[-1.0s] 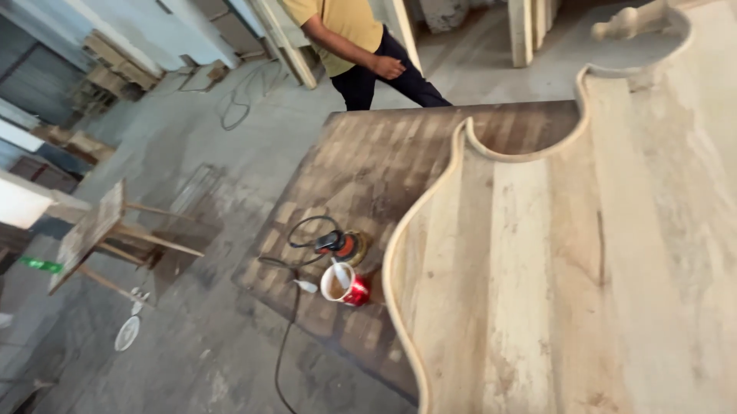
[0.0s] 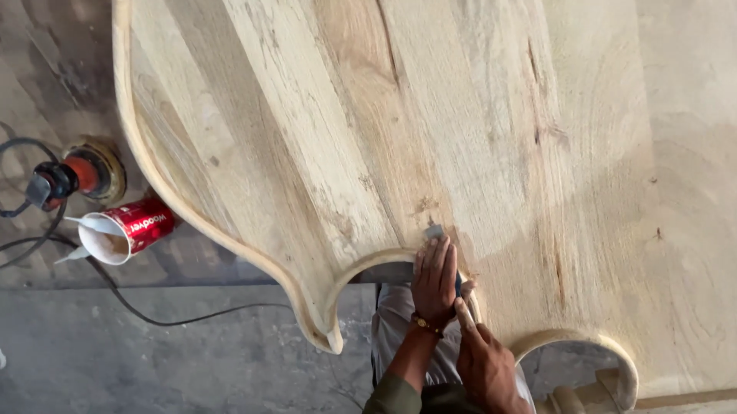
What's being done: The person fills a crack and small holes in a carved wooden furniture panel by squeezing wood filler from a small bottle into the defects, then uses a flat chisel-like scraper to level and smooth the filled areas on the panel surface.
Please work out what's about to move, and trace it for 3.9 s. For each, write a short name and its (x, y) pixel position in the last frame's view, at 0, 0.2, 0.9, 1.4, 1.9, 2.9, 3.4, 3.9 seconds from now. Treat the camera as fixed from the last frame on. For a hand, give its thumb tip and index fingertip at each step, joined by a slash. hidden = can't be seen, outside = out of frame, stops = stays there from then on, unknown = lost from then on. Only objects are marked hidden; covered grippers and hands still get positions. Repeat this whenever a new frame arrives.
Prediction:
flat chisel with wooden handle and blue collar: (456, 284) (454, 283) (450, 285) (454, 286) (460, 299) (462, 297) (455, 281) (450, 277)
left hand: (473, 278)/(450, 245) (471, 278)/(449, 245) (469, 279)/(443, 245) (469, 284)/(447, 251) (478, 293)/(454, 259) (470, 276)/(456, 252) (473, 276)/(450, 245) (466, 273)/(445, 240)

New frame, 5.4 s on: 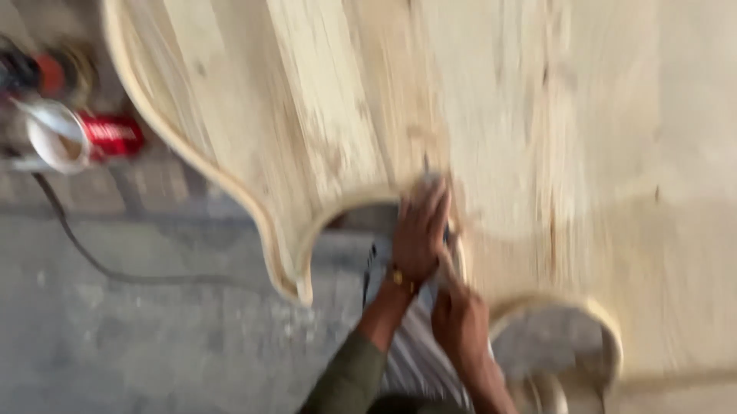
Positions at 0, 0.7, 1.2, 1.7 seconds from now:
left hand: (456, 227)/(443, 192) (460, 221)/(443, 184) (463, 220)/(445, 183) (469, 217)/(451, 181)
right hand: (446, 283)/(439, 260) (448, 286)/(446, 247) (449, 280)/(444, 243) (449, 272)/(447, 235)

